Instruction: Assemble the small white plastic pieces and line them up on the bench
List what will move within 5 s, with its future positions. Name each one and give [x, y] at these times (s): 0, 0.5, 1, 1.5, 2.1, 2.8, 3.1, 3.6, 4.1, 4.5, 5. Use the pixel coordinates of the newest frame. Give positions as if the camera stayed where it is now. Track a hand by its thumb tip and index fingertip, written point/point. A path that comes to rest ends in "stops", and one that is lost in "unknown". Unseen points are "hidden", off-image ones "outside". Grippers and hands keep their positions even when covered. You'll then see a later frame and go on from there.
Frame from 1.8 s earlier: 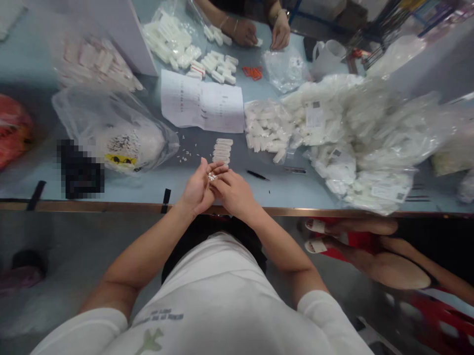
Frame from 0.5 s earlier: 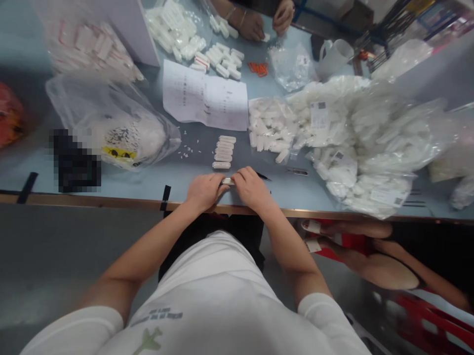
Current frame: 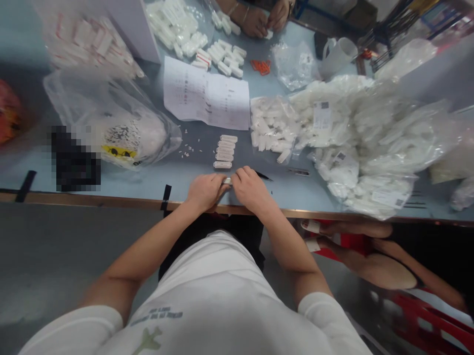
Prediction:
left hand: [229, 185]/[225, 180] [229, 185]/[225, 179] [228, 184]/[224, 175] [205, 154]/[224, 167] [210, 159]/[229, 169] [208, 159]/[227, 166] [210, 159]/[229, 163] [215, 166]/[217, 168] [227, 186]/[224, 178] stops
right hand: [234, 181]/[233, 184] [240, 184]/[233, 179] [239, 185]/[233, 181] [225, 182]/[221, 181] [221, 180]/[218, 179] [222, 186]/[222, 185] [220, 185]/[224, 187] [239, 178]/[234, 179] stops

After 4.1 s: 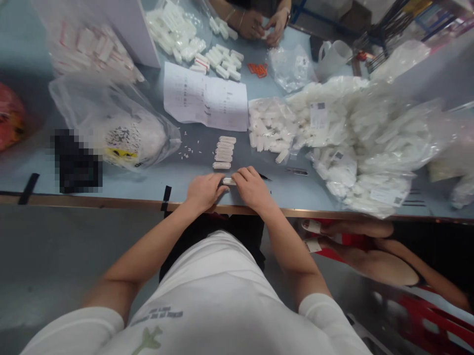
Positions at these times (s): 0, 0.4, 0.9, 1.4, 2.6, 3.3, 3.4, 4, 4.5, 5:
left hand: [227, 186]/[223, 178] [228, 185]/[224, 180] [228, 186]/[224, 181] [228, 185]/[225, 181] [208, 158]/[222, 169] [213, 161]/[234, 170] [213, 162]/[232, 171] [226, 182]/[222, 178] stops
right hand: [236, 180]/[232, 181] [233, 182]/[232, 183] [236, 181]/[232, 181] [235, 186]/[229, 181] [236, 182]/[230, 177] [223, 183]/[223, 182] [226, 181]/[223, 181] [238, 177]/[234, 179] [231, 181]/[230, 182] [232, 180]/[230, 181]

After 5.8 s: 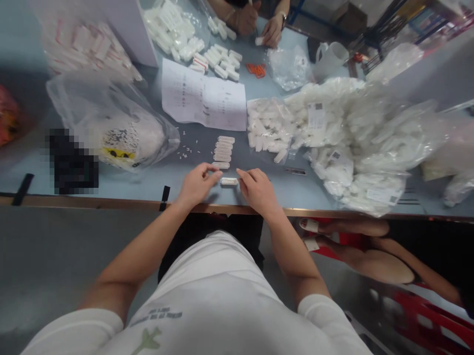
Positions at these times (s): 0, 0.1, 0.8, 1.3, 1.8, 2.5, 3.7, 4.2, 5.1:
left hand: [221, 172]/[217, 172] [209, 159]/[213, 166] [210, 159]/[230, 167] [219, 170]/[220, 174] [225, 186]/[221, 179] stops
right hand: [242, 180]/[236, 171] [242, 179]/[236, 171] [219, 183]/[220, 183] [236, 177]/[232, 180] [230, 179]/[229, 182] [230, 182]/[230, 184] [236, 178]/[232, 180] [241, 177]/[234, 174] [229, 179]/[226, 182]

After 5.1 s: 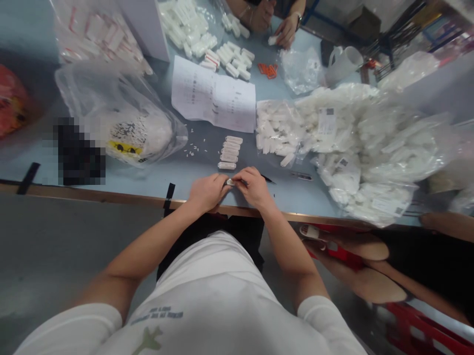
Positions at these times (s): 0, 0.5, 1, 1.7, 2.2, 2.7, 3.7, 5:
left hand: [229, 186]/[226, 181] [229, 186]/[225, 181] [230, 185]/[226, 180] [230, 185]/[226, 179] [229, 185]/[226, 179] [208, 154]/[227, 168] [229, 179]/[225, 180] [230, 186]/[228, 181]
right hand: [235, 179]/[232, 182] [231, 181]/[233, 181] [240, 188]/[232, 179] [240, 190]/[233, 178] [242, 189]/[237, 178] [234, 185]/[228, 181] [244, 178]/[240, 180] [241, 178]/[235, 175]

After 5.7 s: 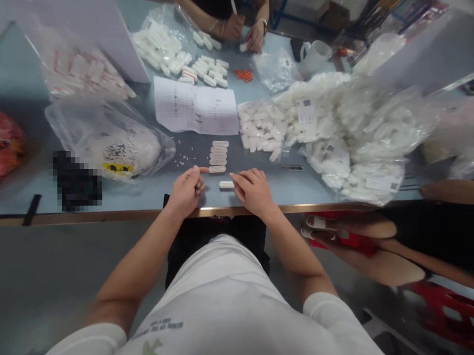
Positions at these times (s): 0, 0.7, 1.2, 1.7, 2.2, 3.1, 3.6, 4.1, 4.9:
left hand: [198, 165]/[208, 171] [205, 166]/[227, 176] [211, 172]/[217, 180] [226, 189]/[221, 182] [227, 190]/[222, 184] stops
right hand: [237, 184]/[229, 177] [218, 189]/[218, 189] [244, 182]/[242, 184] [240, 183]/[237, 187] [240, 183]/[236, 187] [239, 184]/[236, 187] stops

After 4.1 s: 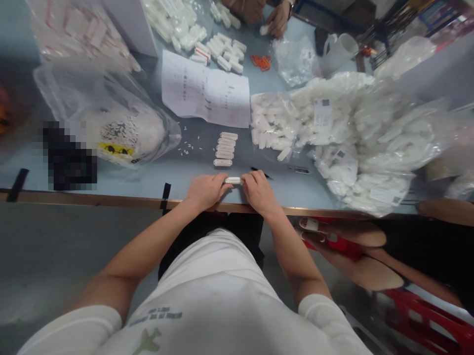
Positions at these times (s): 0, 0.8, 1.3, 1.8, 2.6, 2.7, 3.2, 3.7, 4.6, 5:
left hand: [231, 185]/[225, 179] [231, 185]/[225, 179] [230, 185]/[224, 180] [229, 184]/[223, 172] [214, 160]/[234, 169] [216, 162]/[234, 169] [217, 163]/[235, 171] [225, 168]/[227, 170] [229, 185]/[226, 179] [229, 185]/[227, 179]
right hand: [244, 181]/[240, 183] [243, 183]/[240, 185] [246, 186]/[239, 180] [249, 184]/[243, 175] [229, 182]/[227, 181] [229, 182]/[229, 183] [229, 182]/[226, 182] [248, 181]/[245, 182] [239, 183]/[234, 181] [240, 183]/[237, 184]

